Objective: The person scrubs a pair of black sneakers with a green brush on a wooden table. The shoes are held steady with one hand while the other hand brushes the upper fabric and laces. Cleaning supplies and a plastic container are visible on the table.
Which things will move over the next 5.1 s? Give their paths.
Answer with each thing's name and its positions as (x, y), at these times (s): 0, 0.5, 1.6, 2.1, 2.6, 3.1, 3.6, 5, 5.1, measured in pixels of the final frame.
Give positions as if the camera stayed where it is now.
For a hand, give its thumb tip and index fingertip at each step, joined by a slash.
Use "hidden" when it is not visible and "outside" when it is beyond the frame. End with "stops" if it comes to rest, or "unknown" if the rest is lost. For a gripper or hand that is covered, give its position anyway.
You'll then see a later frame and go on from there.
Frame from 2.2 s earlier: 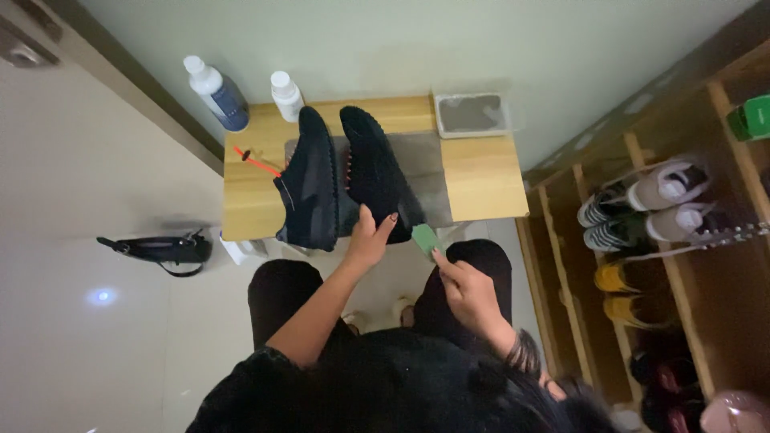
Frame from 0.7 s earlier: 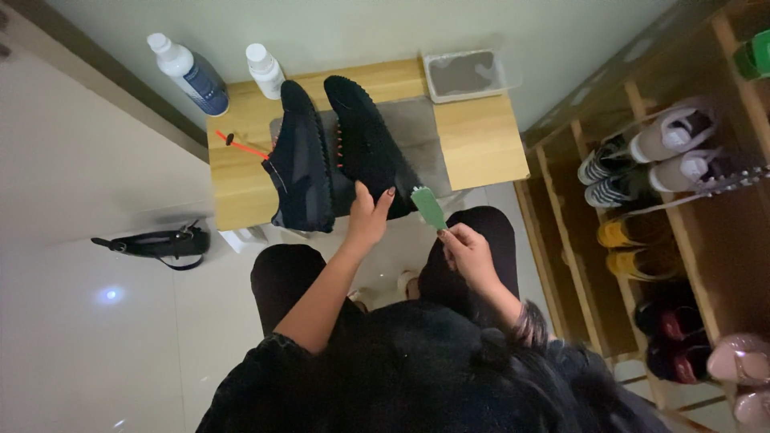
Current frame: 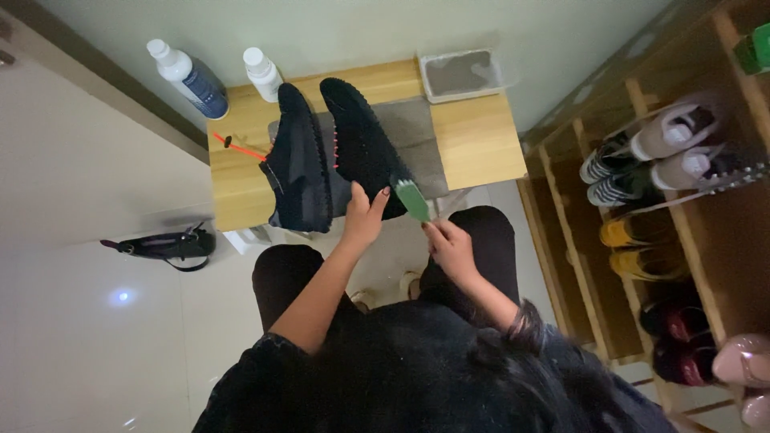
green shoe brush: (415, 204) (420, 211) (413, 198) (419, 207) (405, 158) (398, 138) (401, 155) (386, 134) (379, 112)
black sneaker with orange laces: (362, 147) (362, 147) (362, 146) (364, 148) (372, 162) (365, 163) stops
left hand: (386, 189)/(354, 184) (386, 187)/(354, 180) (388, 184)/(355, 181) (387, 190)/(356, 184) (363, 186)/(356, 183) (359, 188)/(358, 193) (359, 190)/(361, 207) stops
right hand: (430, 223)/(426, 232) (430, 230)/(429, 245) (427, 220)/(426, 238) (434, 228)/(434, 243) (426, 171)/(428, 165) (425, 142)/(422, 136) (425, 156)/(422, 152) (400, 155)/(403, 166) (396, 134)/(401, 146)

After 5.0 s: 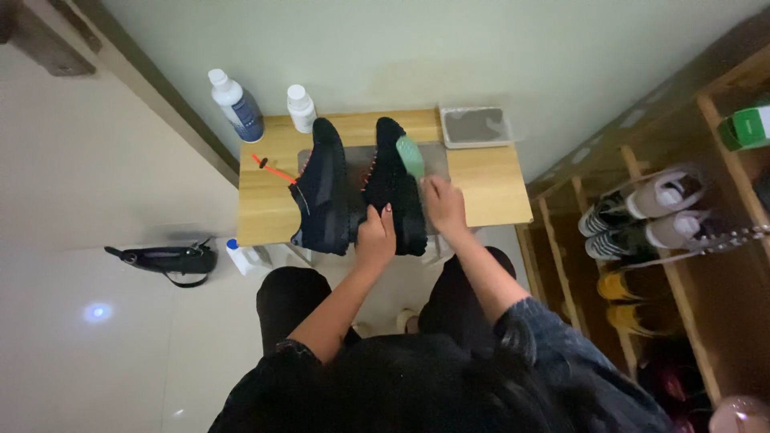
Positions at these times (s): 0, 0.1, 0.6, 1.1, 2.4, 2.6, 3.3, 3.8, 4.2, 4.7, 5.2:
green shoe brush: (413, 162) (409, 142) (388, 112) (408, 162) (412, 168) (407, 145) (386, 103) (413, 161) (421, 224) (416, 223) (409, 153)
left hand: (387, 210)/(384, 221) (386, 208)/(382, 222) (379, 208)/(375, 220) (375, 210)/(374, 218) (380, 206)/(381, 219) (381, 204)/(381, 216) (377, 200)/(376, 213) (380, 202)/(380, 213) (382, 204)/(373, 207) (384, 204)/(375, 203) (385, 201)/(381, 210)
right hand: (424, 182)/(425, 192) (423, 163)/(425, 175) (402, 118)/(413, 123) (424, 182)/(420, 195) (427, 188)/(424, 200) (423, 163)/(419, 173) (403, 110)/(403, 125) (427, 182)/(426, 194) (437, 246)/(436, 258) (433, 244)/(437, 259) (423, 173)/(429, 187)

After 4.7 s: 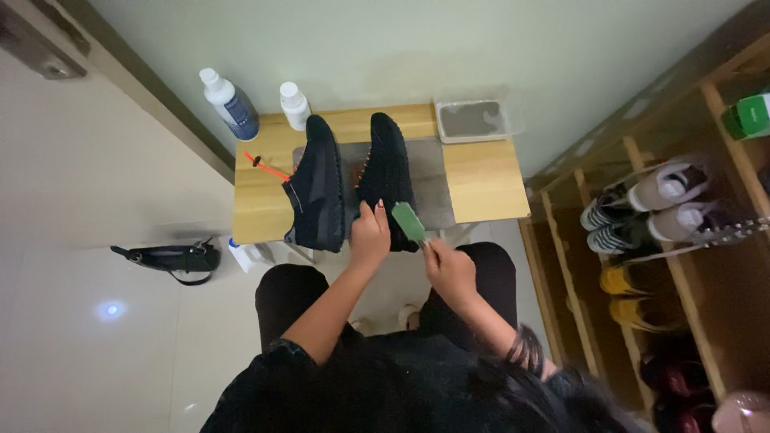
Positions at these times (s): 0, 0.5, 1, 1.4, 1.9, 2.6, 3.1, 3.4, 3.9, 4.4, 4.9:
green shoe brush: (410, 226) (403, 155) (384, 108) (381, 99) (407, 154) (418, 234) (413, 232) (411, 186) (406, 181) (415, 249) (402, 156)
left hand: (379, 207)/(370, 206) (379, 204)/(377, 213) (379, 201)/(375, 214) (377, 201)/(370, 207) (378, 205)/(374, 215) (381, 203)/(372, 204) (379, 204)/(365, 202) (379, 203)/(369, 205) (375, 203)/(372, 212) (380, 205)/(375, 205) (398, 234)/(371, 201)
right hand: (428, 248)/(432, 262) (417, 175)/(424, 189) (403, 110)/(409, 123) (396, 102)/(402, 118) (423, 170)/(420, 185) (429, 258)/(434, 270) (428, 255)/(429, 266) (423, 205)/(427, 224) (420, 198)/(424, 214) (428, 271)/(435, 283) (417, 171)/(422, 186)

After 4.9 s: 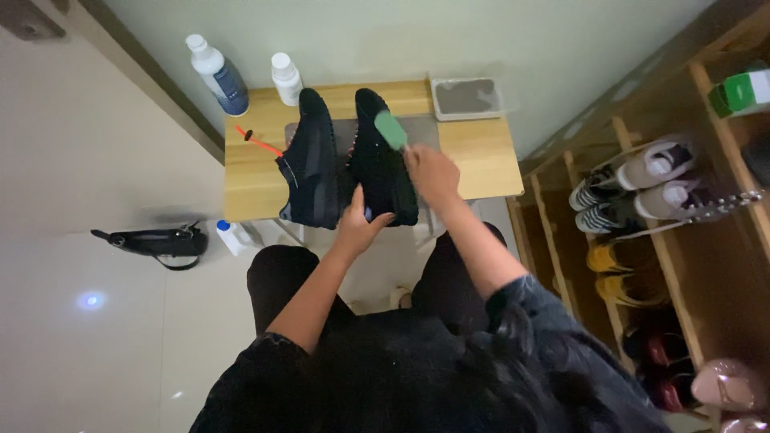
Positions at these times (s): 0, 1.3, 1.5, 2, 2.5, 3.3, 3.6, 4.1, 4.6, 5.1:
green shoe brush: (393, 135) (395, 125) (411, 171) (420, 229) (403, 159) (368, 86) (366, 88) (412, 184) (423, 231) (408, 178)
right hand: (409, 150)/(414, 166) (413, 142)/(418, 152) (426, 182)/(423, 189) (437, 247)/(437, 262) (419, 173)/(428, 197) (388, 92)/(392, 111) (385, 93)/(390, 114) (431, 199)/(439, 219) (443, 245)/(443, 262) (427, 187)/(438, 212)

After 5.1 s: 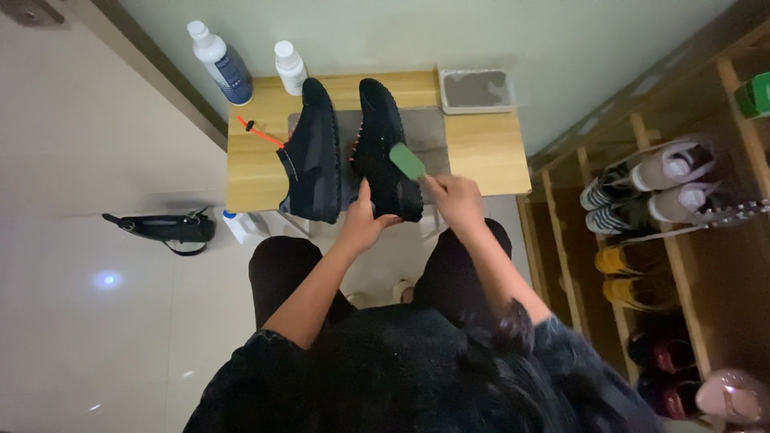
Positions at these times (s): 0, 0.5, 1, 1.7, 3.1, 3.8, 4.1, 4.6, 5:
green shoe brush: (410, 165) (413, 188) (403, 158) (395, 123) (414, 188) (382, 108) (361, 85) (400, 160) (422, 239)
black sneaker with orange laces: (383, 152) (383, 151) (382, 156) (383, 159) (382, 166) stops
left hand: (396, 216)/(366, 176) (392, 219)/(364, 181) (395, 221)/(364, 181) (394, 224)/(364, 184) (396, 231)/(366, 188) (393, 231)/(366, 189) (395, 229)/(366, 182) (392, 233)/(365, 193) (392, 233)/(363, 194)
right hand: (429, 174)/(440, 199) (430, 198)/(442, 224) (424, 173)/(427, 191) (416, 136)/(424, 155) (431, 204)/(443, 221) (400, 125)/(414, 138) (374, 92)/(388, 114) (413, 174)/(426, 195) (433, 258)/(446, 279)

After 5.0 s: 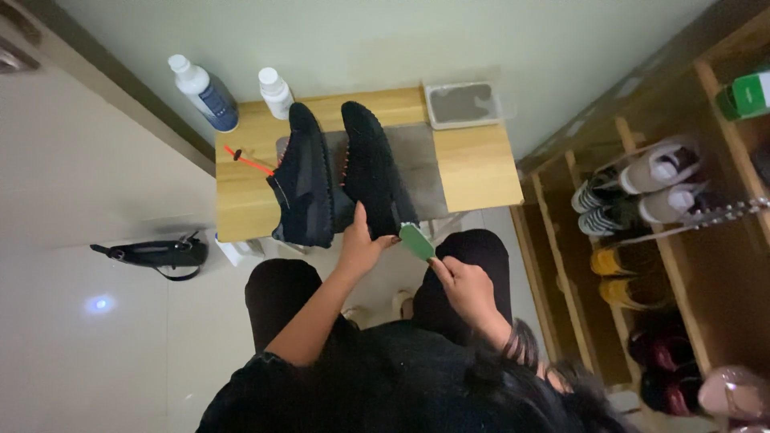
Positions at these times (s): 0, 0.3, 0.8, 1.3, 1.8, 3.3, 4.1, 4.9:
green shoe brush: (420, 244) (406, 213) (399, 178) (400, 163) (403, 169) (409, 155) (421, 206) (399, 142)
right hand: (433, 262)/(447, 282) (421, 226)/(435, 247) (417, 189)/(428, 201) (423, 157)/(439, 169) (425, 161)/(442, 165) (431, 149)/(446, 156) (446, 202)/(457, 211) (422, 131)/(433, 140)

